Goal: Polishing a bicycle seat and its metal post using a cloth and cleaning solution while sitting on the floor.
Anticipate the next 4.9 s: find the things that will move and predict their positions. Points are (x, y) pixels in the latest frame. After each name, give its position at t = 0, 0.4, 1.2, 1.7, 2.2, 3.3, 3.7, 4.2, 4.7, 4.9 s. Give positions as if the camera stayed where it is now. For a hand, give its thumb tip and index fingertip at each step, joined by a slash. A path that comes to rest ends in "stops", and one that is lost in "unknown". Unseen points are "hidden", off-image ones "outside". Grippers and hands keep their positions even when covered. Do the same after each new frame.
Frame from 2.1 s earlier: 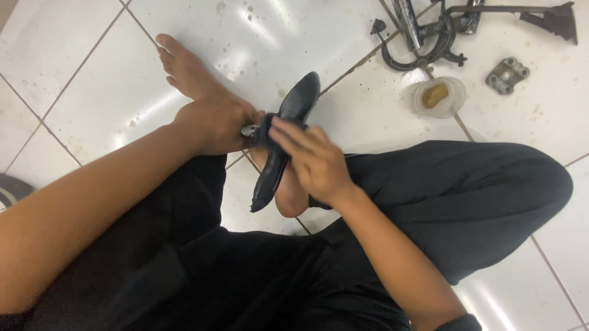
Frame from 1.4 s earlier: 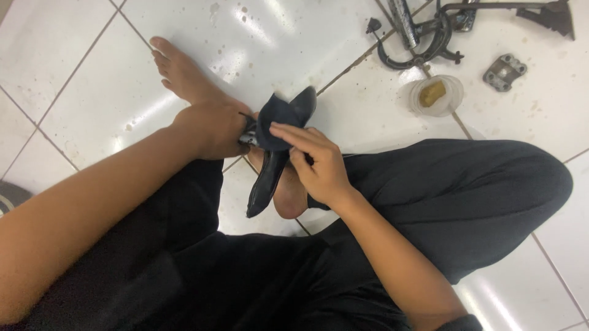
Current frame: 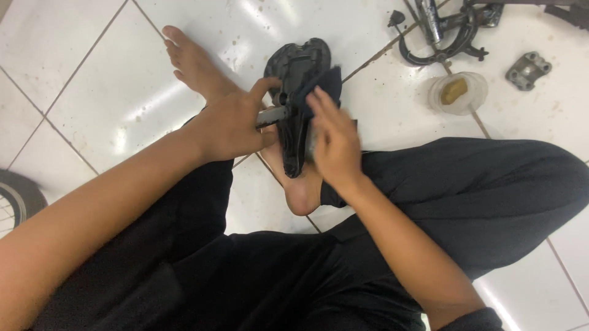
black bicycle seat with metal post: (293, 103) (295, 108) (300, 111) (282, 120) (281, 110) (274, 120) (271, 116) (272, 112) stops
dark navy cloth: (322, 99) (326, 114) (327, 109) (326, 118) (317, 103) (325, 97) (325, 97) (334, 94) (324, 92) (321, 96)
left hand: (271, 132)/(271, 86) (284, 146)/(294, 121) (273, 92)/(279, 35) (245, 91)/(252, 72) (248, 87)/(242, 104) (240, 94)/(236, 114) (241, 92)/(239, 90) (241, 87)/(239, 83) (247, 84)/(240, 80) (246, 85)/(239, 82)
right hand: (317, 118)/(307, 96) (333, 117)/(329, 94) (346, 127)/(339, 113) (357, 101)/(343, 88) (306, 123)/(298, 93) (331, 125)/(314, 87) (331, 121)/(317, 86) (339, 106)/(335, 76) (322, 124)/(311, 100) (325, 117)/(313, 93)

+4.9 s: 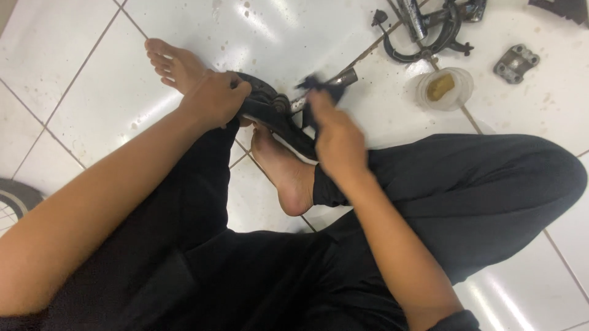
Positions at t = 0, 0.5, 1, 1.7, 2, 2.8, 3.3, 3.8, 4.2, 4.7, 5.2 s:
black bicycle seat with metal post: (271, 112) (273, 111) (274, 116) (265, 114) (257, 104) (272, 99) (247, 125) (244, 125) (252, 132) (263, 134) (263, 128)
dark navy cloth: (319, 97) (335, 92) (325, 92) (307, 95) (322, 97) (325, 81) (302, 97) (315, 93) (316, 88) (319, 108) (321, 104)
left hand: (244, 88)/(237, 86) (239, 85)/(231, 82) (252, 89)/(242, 87) (280, 155)/(285, 144) (284, 165)/(281, 142) (292, 121)/(281, 98) (244, 88)/(244, 84) (235, 79)/(242, 82) (224, 73)/(230, 81) (248, 76)/(262, 74) (266, 94)/(261, 78)
right hand: (324, 118)/(312, 94) (344, 101)/(334, 73) (333, 112)/(324, 83) (311, 117)/(292, 95) (327, 111)/(315, 85) (323, 110)/(309, 82) (306, 128)/(289, 99) (318, 119)/(305, 83) (313, 130)/(296, 97) (304, 150)/(308, 120) (300, 141)/(292, 126)

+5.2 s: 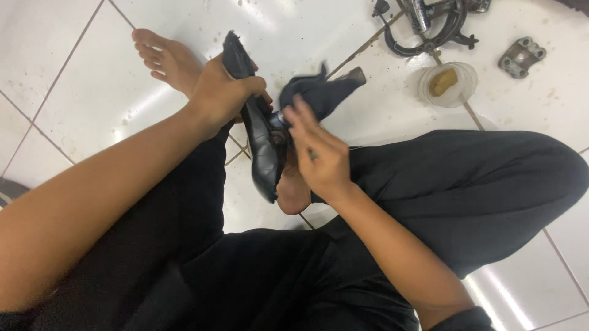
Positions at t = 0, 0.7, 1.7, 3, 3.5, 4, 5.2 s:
black bicycle seat with metal post: (258, 121) (249, 125) (261, 113) (275, 94) (263, 115) (257, 115) (250, 110)
dark navy cloth: (316, 95) (295, 113) (323, 89) (346, 81) (315, 97) (341, 76) (299, 103)
left hand: (259, 86)/(254, 70) (251, 94)/(254, 93) (270, 85)/(255, 66) (285, 141)/(294, 118) (291, 168)/(298, 155) (299, 157)/(304, 154) (278, 147)/(271, 158)
right hand: (295, 134)/(287, 119) (291, 141)/(268, 133) (307, 124)/(294, 109) (329, 104)/(325, 84) (293, 128)/(287, 106) (329, 100)/(314, 79) (298, 127)/(272, 114)

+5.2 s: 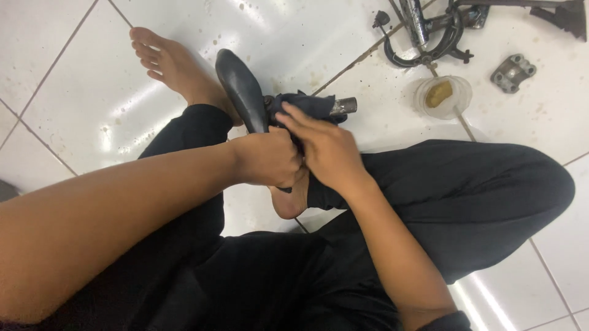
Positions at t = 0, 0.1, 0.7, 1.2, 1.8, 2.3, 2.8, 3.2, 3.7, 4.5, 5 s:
black bicycle seat with metal post: (255, 112) (254, 112) (259, 107) (256, 102) (255, 97) (254, 96) (253, 100) (247, 100) (247, 99) (253, 95) (253, 96)
dark navy cloth: (306, 109) (327, 108) (351, 96) (343, 95) (340, 99) (344, 97) (350, 90) (331, 92) (333, 92) (326, 101) (306, 102)
left hand: (281, 151)/(273, 161) (281, 153)/(276, 159) (286, 150)/(284, 155) (283, 145)/(282, 149) (279, 147)/(276, 148) (279, 147)/(275, 146) (281, 149)/(281, 145) (276, 148)/(274, 145) (277, 149)/(277, 145) (282, 147)/(278, 144) (283, 148)/(272, 148)
right hand: (303, 132)/(278, 118) (327, 120)/(305, 98) (341, 106)/(336, 83) (336, 104)/(328, 79) (328, 113)/(324, 85) (333, 111)/(327, 88) (342, 108)/(329, 87) (323, 113)/(307, 91) (329, 112)/(315, 82) (299, 126)/(283, 107) (300, 129)/(284, 102)

